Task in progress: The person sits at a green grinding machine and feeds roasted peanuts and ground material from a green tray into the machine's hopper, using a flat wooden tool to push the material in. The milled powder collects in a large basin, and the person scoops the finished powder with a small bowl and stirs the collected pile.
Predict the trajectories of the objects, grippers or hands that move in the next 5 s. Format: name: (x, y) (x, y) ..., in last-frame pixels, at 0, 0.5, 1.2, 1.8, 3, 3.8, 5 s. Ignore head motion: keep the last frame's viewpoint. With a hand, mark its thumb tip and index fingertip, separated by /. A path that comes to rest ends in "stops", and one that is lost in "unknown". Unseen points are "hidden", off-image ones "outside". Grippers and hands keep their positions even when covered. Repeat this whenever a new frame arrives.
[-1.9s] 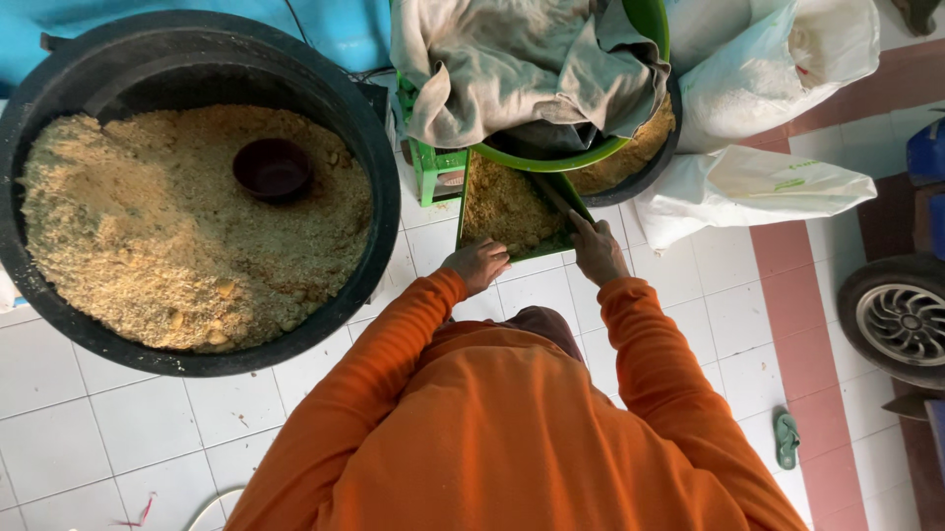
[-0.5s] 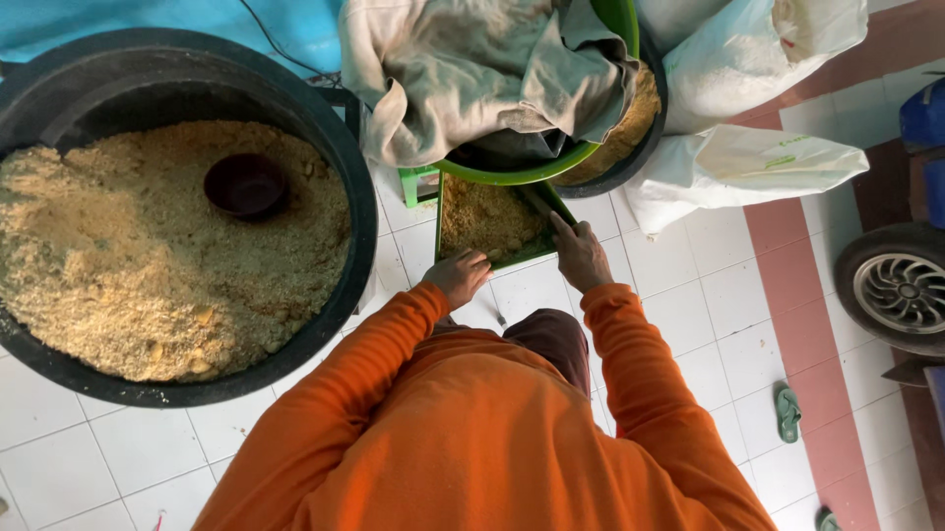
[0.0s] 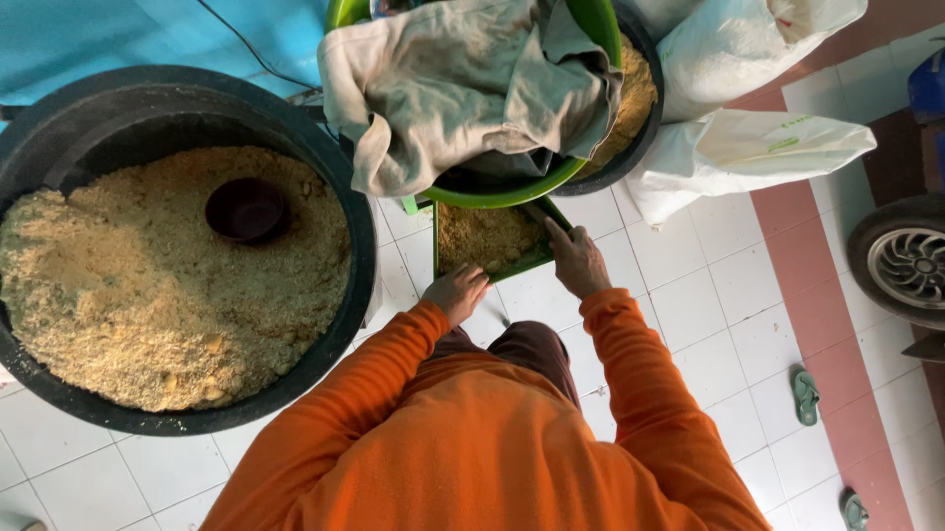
left hand: (488, 290)/(485, 280) (489, 289)/(485, 279) (491, 287)/(480, 283) (483, 262)/(483, 249) stops
right hand: (553, 244)/(548, 219) (553, 243)/(549, 218) (554, 243)/(549, 218) (555, 242)/(551, 218) (557, 242)/(553, 217) (556, 244)/(551, 218) (557, 261)/(555, 239)

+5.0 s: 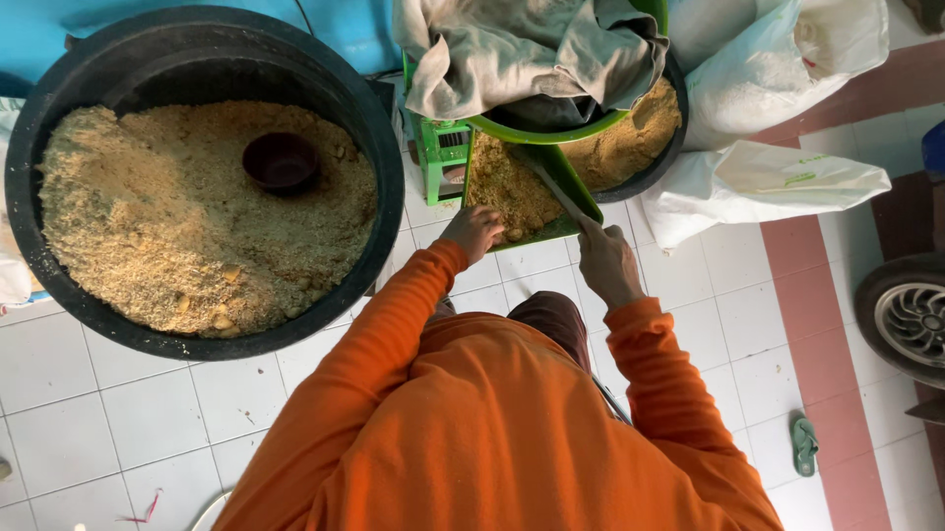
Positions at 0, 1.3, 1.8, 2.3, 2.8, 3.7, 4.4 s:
flat wooden spatula: (567, 204) (626, 235) (575, 207) (567, 193) (553, 192) (605, 234) (548, 182)
left hand: (497, 237)/(504, 225) (507, 241)/(523, 235) (494, 228)/(498, 210) (492, 227)/(490, 213) (494, 223)/(493, 209) (503, 238)/(508, 224) (498, 237)/(495, 215)
right hand: (578, 236)/(579, 215) (674, 278)/(671, 261) (601, 239)/(602, 223) (583, 217)/(585, 203) (560, 220)/(565, 198) (639, 272)/(640, 256) (565, 214)/(566, 192)

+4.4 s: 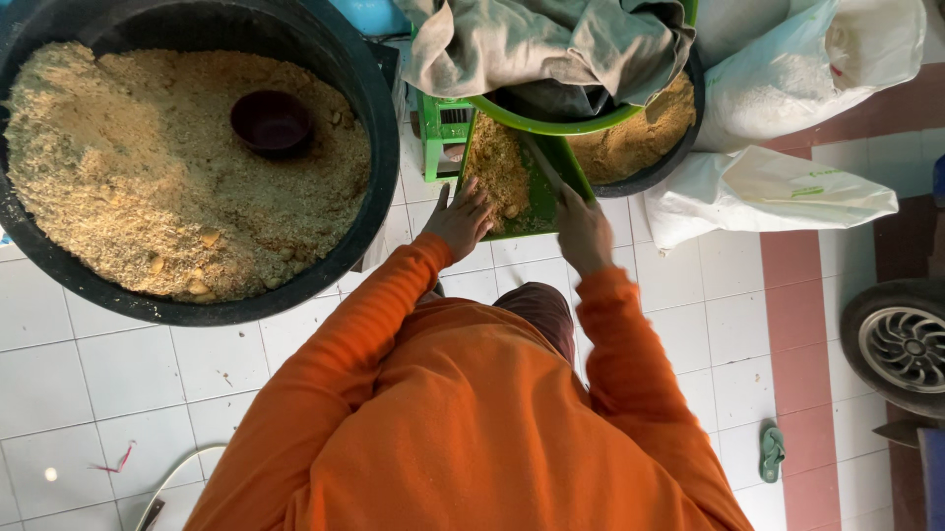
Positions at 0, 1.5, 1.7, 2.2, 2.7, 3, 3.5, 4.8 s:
flat wooden spatula: (549, 173) (578, 212) (596, 213) (623, 241) (592, 220) (578, 220) (600, 238) (552, 176)
left hand: (492, 225)/(491, 201) (478, 225)/(490, 216) (500, 228)/(517, 219) (540, 218)/(567, 207) (490, 209)/(496, 196) (462, 221)/(469, 214) (479, 224)/(470, 222) (484, 217)/(482, 195)
right hand: (563, 208)/(567, 185) (605, 265)/(615, 234) (620, 270)/(627, 243) (644, 322)/(660, 297) (609, 283)/(614, 260) (598, 274)/(602, 249) (623, 292)/(634, 265) (567, 210)/(574, 195)

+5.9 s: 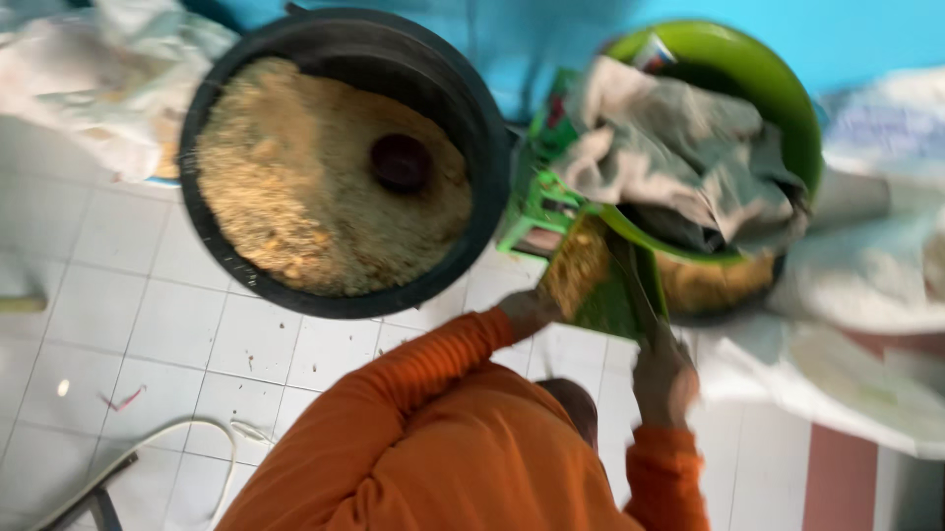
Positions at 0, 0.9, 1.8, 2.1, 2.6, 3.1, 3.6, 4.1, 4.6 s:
flat wooden spatula: (639, 299) (657, 348) (618, 282) (642, 301) (624, 298) (614, 287) (621, 279) (619, 279) (626, 283)
left hand: (548, 312)/(561, 306) (545, 325)/(551, 313) (523, 322)/(545, 314) (523, 321)/(546, 310) (524, 321)/(539, 314) (518, 323)/(527, 316) (520, 328)/(518, 330) stops
right hand: (642, 339)/(657, 317) (667, 396)/(688, 385) (613, 309)/(628, 295) (650, 343)/(663, 331) (627, 329)/(638, 319) (615, 317)/(627, 307) (618, 303)/(632, 292) (622, 313)/(634, 303) (626, 315)/(639, 305)

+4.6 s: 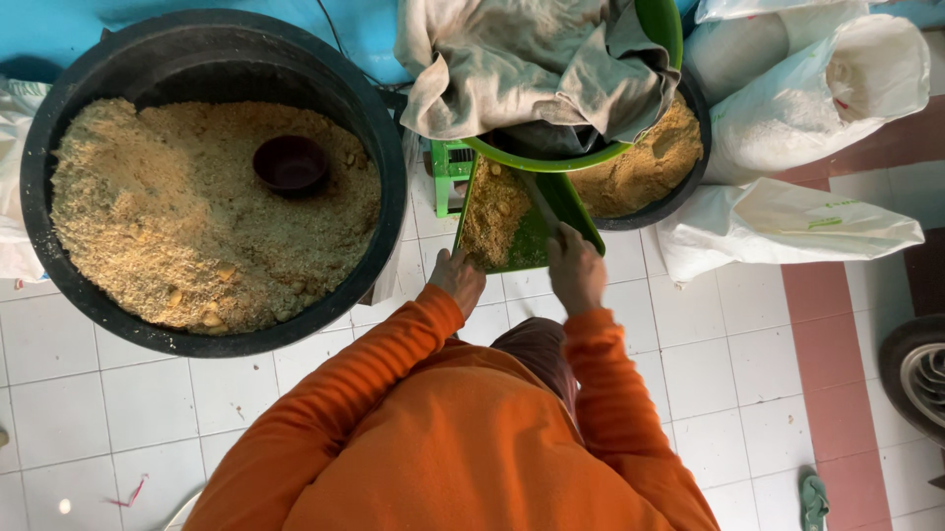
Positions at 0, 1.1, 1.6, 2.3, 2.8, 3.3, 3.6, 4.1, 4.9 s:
flat wooden spatula: (545, 209) (530, 219) (516, 212) (577, 242) (573, 263) (554, 236) (533, 213) (538, 208) (575, 238)
left hand: (462, 296)/(462, 295) (471, 282)/(475, 277) (473, 283)/(470, 282) (493, 263)/(497, 255) (481, 257)/(490, 250) (463, 252)/(477, 234) (463, 255)/(474, 240) (463, 259)/(471, 248) (474, 262)/(492, 245)
right hand: (554, 241)/(565, 227) (539, 246)/(544, 241) (525, 244)/(532, 229) (591, 287)/(593, 263) (577, 315)/(593, 292) (556, 265)/(570, 248) (532, 234)/(544, 220) (538, 229)/(553, 215) (593, 279)/(603, 265)

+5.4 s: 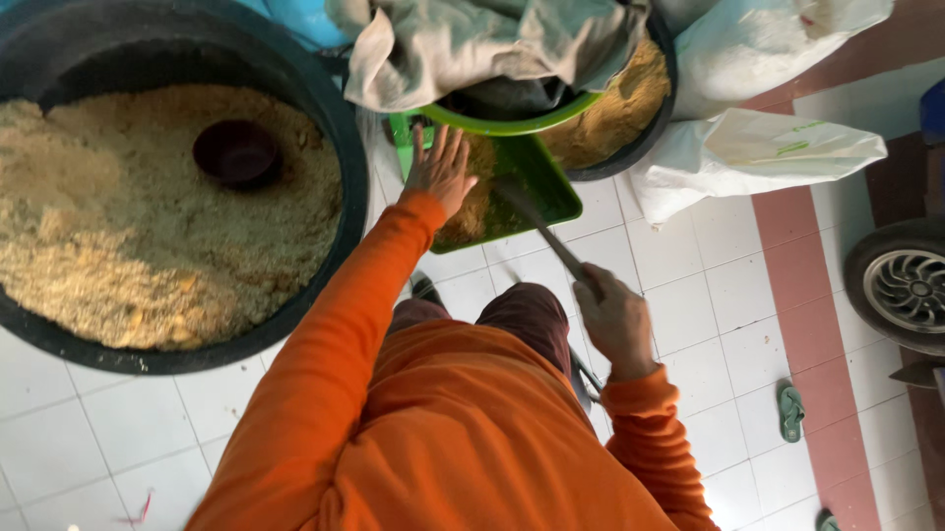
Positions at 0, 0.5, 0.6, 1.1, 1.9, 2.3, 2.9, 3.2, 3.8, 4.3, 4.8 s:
flat wooden spatula: (549, 237) (526, 216) (525, 216) (497, 194) (499, 191) (499, 185) (503, 190) (501, 188) (522, 198) (507, 181) (529, 197)
left hand: (477, 180)/(464, 143) (454, 247)/(451, 224) (453, 252)/(450, 232) (443, 259)/(452, 239) (434, 263)/(451, 252) (441, 259)/(449, 250) (448, 260)/(454, 247) (453, 260)/(450, 254) (458, 227)/(443, 232) (478, 201)/(462, 176) (476, 198)/(458, 191)
right hand: (576, 282)/(586, 262) (555, 265)/(563, 244) (550, 261)/(559, 241) (522, 242)/(531, 220) (515, 237)/(523, 203) (517, 234)/(527, 202) (519, 236)/(527, 203) (518, 239)/(526, 205) (544, 224)/(545, 208) (521, 205)/(522, 191) (554, 220)/(553, 213)

